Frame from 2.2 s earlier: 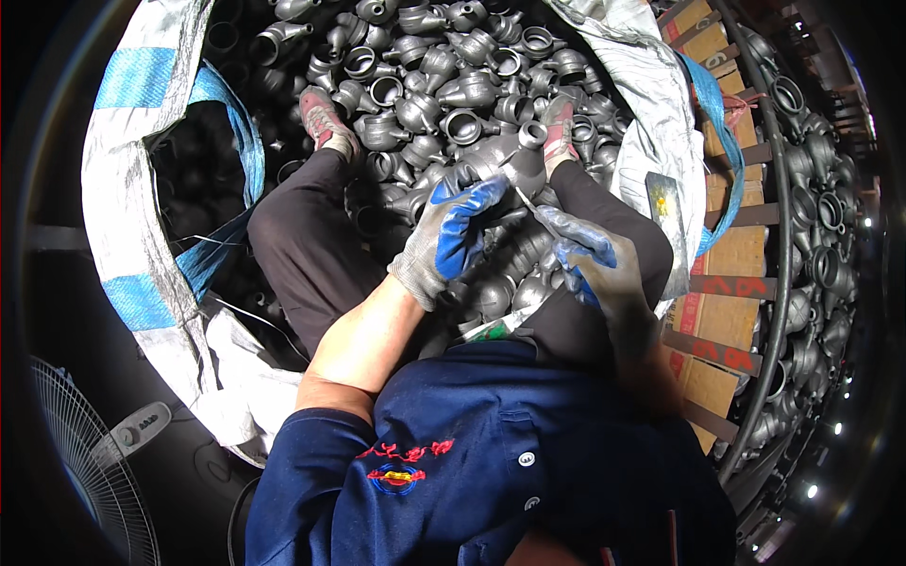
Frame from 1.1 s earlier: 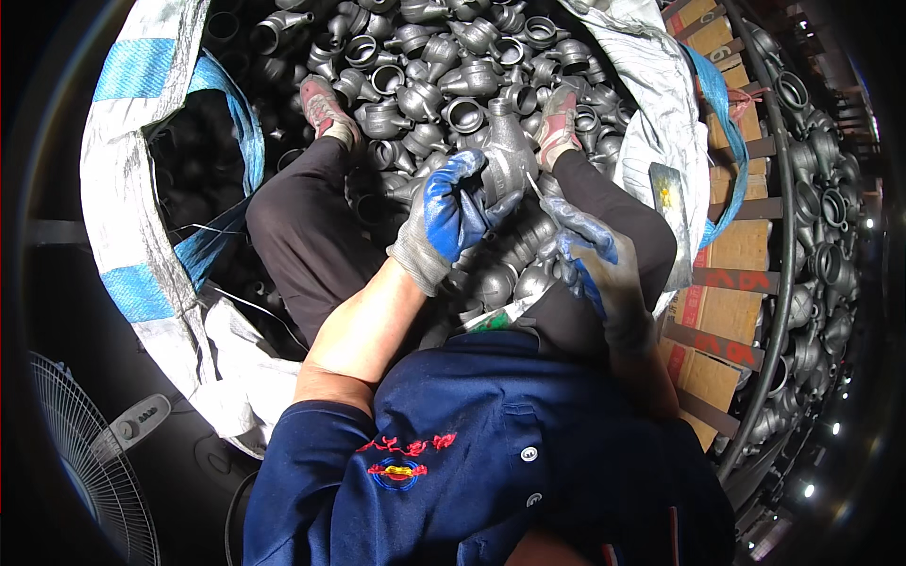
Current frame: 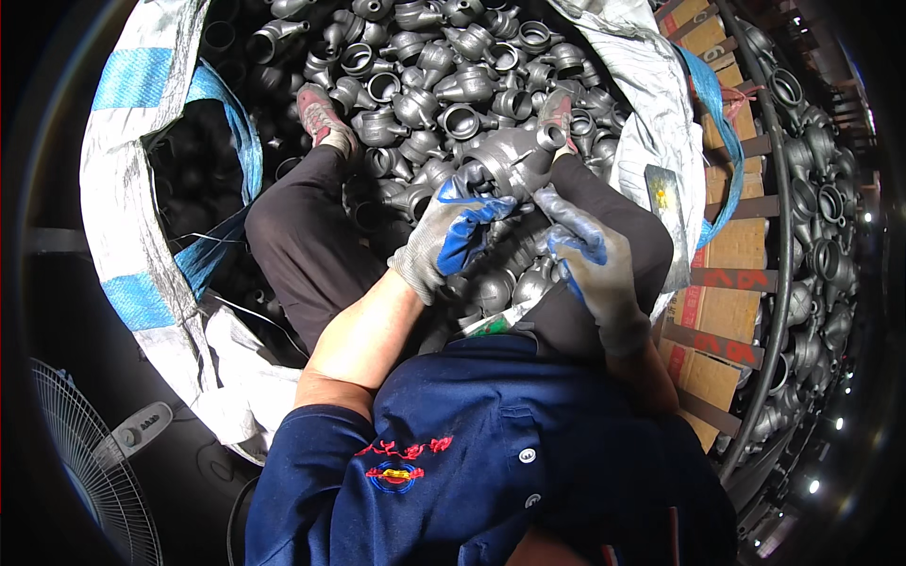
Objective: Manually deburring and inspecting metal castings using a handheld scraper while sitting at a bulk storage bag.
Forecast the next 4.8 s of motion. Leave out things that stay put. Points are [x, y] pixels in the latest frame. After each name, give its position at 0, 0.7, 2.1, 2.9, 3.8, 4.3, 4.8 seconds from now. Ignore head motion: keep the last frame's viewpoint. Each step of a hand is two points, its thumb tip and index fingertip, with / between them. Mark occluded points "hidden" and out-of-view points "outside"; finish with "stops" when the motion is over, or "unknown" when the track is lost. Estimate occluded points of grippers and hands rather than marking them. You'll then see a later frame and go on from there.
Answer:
gray metal casting with spout: [510, 160] [514, 158] [544, 198] [534, 184] [516, 196] [604, 167] [821, 86]
thin metal scraper: [531, 191] [534, 180] [635, 177] [620, 178] [595, 186] [674, 177] [851, 124]
left hand: [513, 205]/[517, 169] [516, 206]/[524, 179] [516, 218]/[521, 171] [461, 153]/[482, 156] [465, 160]/[477, 151] [459, 150]/[475, 138] [453, 143]/[464, 146]
right hand: [553, 243]/[549, 201] [543, 231]/[543, 180] [589, 193]/[600, 169] [594, 188]/[585, 181] [578, 208]/[563, 197] [682, 180]/[656, 168] [847, 106]/[841, 109]

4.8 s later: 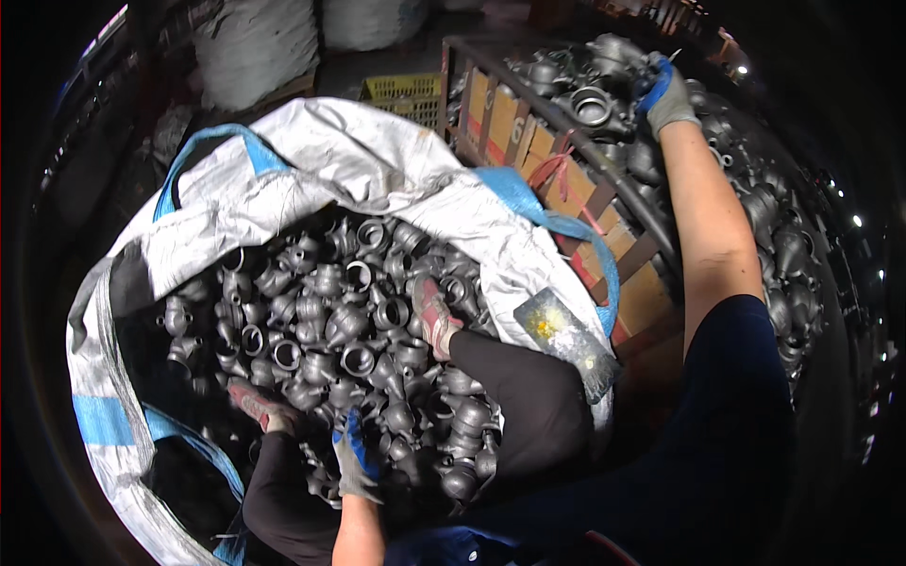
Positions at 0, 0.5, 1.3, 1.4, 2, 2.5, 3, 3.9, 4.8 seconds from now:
thin metal scraper: [668, 61] [449, 344] [444, 324] [446, 327] [448, 367] [460, 381] [464, 380] [448, 398] [459, 401]
gray metal casting with spout: hidden hidden [412, 373] [405, 378] [392, 441] [396, 424] [395, 415] [391, 438] [394, 433]
left hand: [349, 406]/[361, 399] [356, 371]/[353, 367] [406, 362]/[404, 365] [390, 368]/[393, 374] [360, 450]/[361, 425] [366, 433]/[375, 412] [345, 429]/[350, 410] [331, 418]/[347, 425] [374, 431]/[359, 404]
right hand: [652, 48]/[650, 58] [458, 357]/[443, 361] [452, 350]/[443, 344] [453, 346]/[442, 339] [434, 402]/[424, 394] [441, 421]/[433, 396] [451, 401]/[440, 394] [442, 421]/[437, 416] [442, 430]/[433, 409]

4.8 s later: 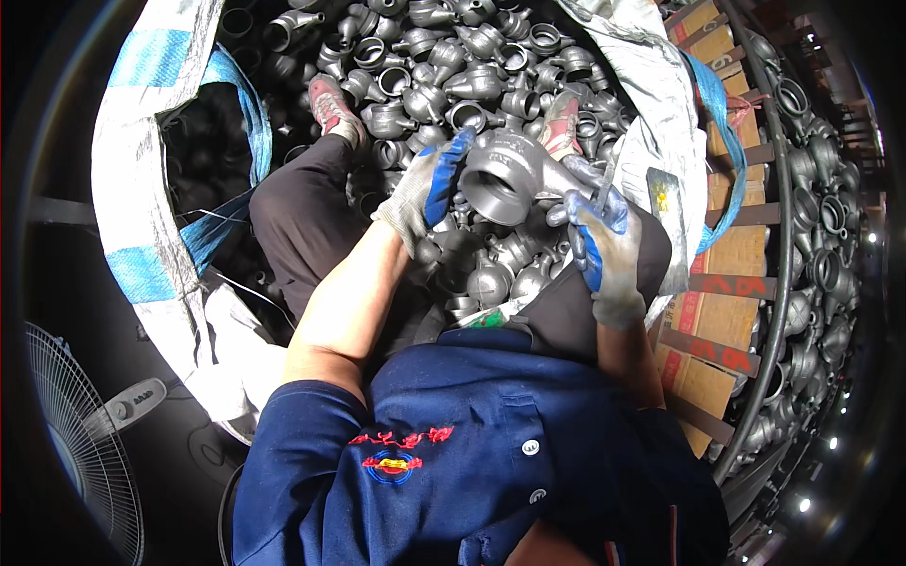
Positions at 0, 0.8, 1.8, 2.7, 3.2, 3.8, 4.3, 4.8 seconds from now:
thin metal scraper: [607, 180] [550, 192] [556, 180] [522, 163] [526, 172] [524, 164] stops
gray metal casting with spout: [508, 175] [480, 159] [492, 154] [477, 157] [479, 156] stops
left hand: [482, 165]/[485, 131] [457, 135]/[501, 132] [442, 119]/[500, 121] [450, 134]/[506, 151] [458, 137]/[501, 147] [448, 129]/[502, 140] [460, 142]/[509, 148] [463, 144]/[509, 152]
right hand: [572, 195]/[571, 174] [517, 219]/[515, 192] [550, 212]/[540, 175] [542, 202]/[536, 164] [560, 191]/[541, 172] [558, 207]/[550, 173] stops

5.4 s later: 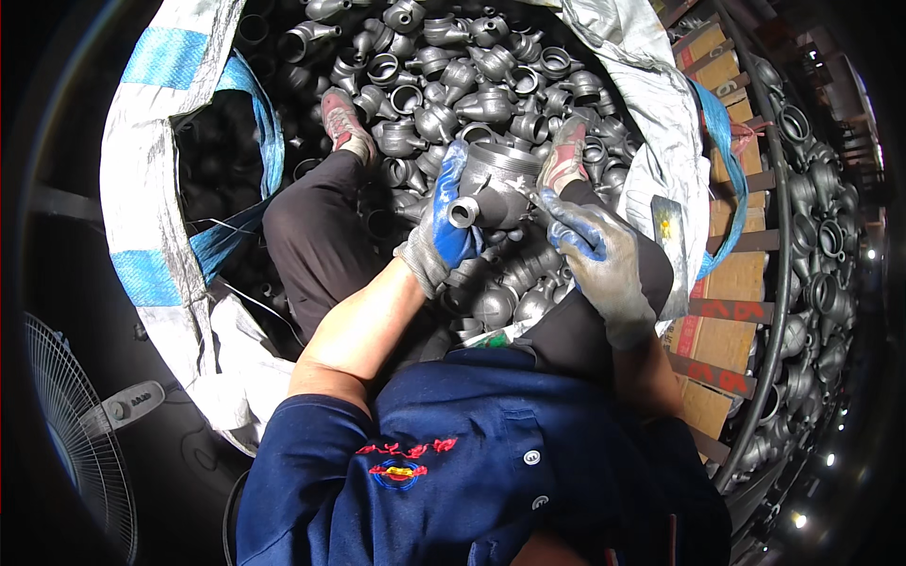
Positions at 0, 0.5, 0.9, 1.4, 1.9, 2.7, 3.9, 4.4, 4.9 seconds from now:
thin metal scraper: [538, 204] [568, 184] [570, 185] [597, 199] [558, 204] [600, 200] [586, 197] [813, 176] [788, 108]
gray metal casting with spout: [498, 187] [511, 202] [513, 201] [509, 185] [507, 187] [521, 183] [511, 193] [763, 129] hidden
left hand: [459, 154]/[511, 157] [480, 164]/[526, 172] [493, 175]/[534, 183] [466, 146]/[521, 155] [469, 154]/[514, 159] [473, 153]/[486, 148] [461, 180]/[467, 146] [474, 166]/[486, 172] [479, 180]/[485, 184]
right hand: [559, 234]/[552, 205] [535, 200]/[566, 137] [535, 203]/[560, 145] [571, 217]/[562, 197] [549, 242]/[555, 199] [569, 224]/[564, 199] [582, 213]/[554, 203] [800, 170]/[788, 166] [785, 124]/[768, 105]

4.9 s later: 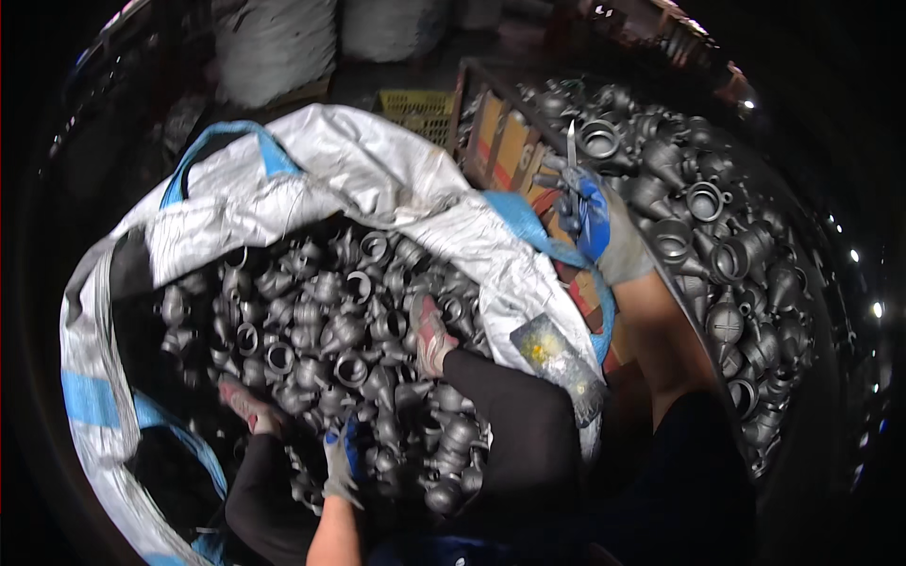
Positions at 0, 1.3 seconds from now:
thin metal scraper: [572, 149] [419, 392]
left hand: [360, 421]/[368, 418] [339, 402]/[338, 409]
right hand: [578, 173]/[553, 166] [416, 420]/[404, 392]

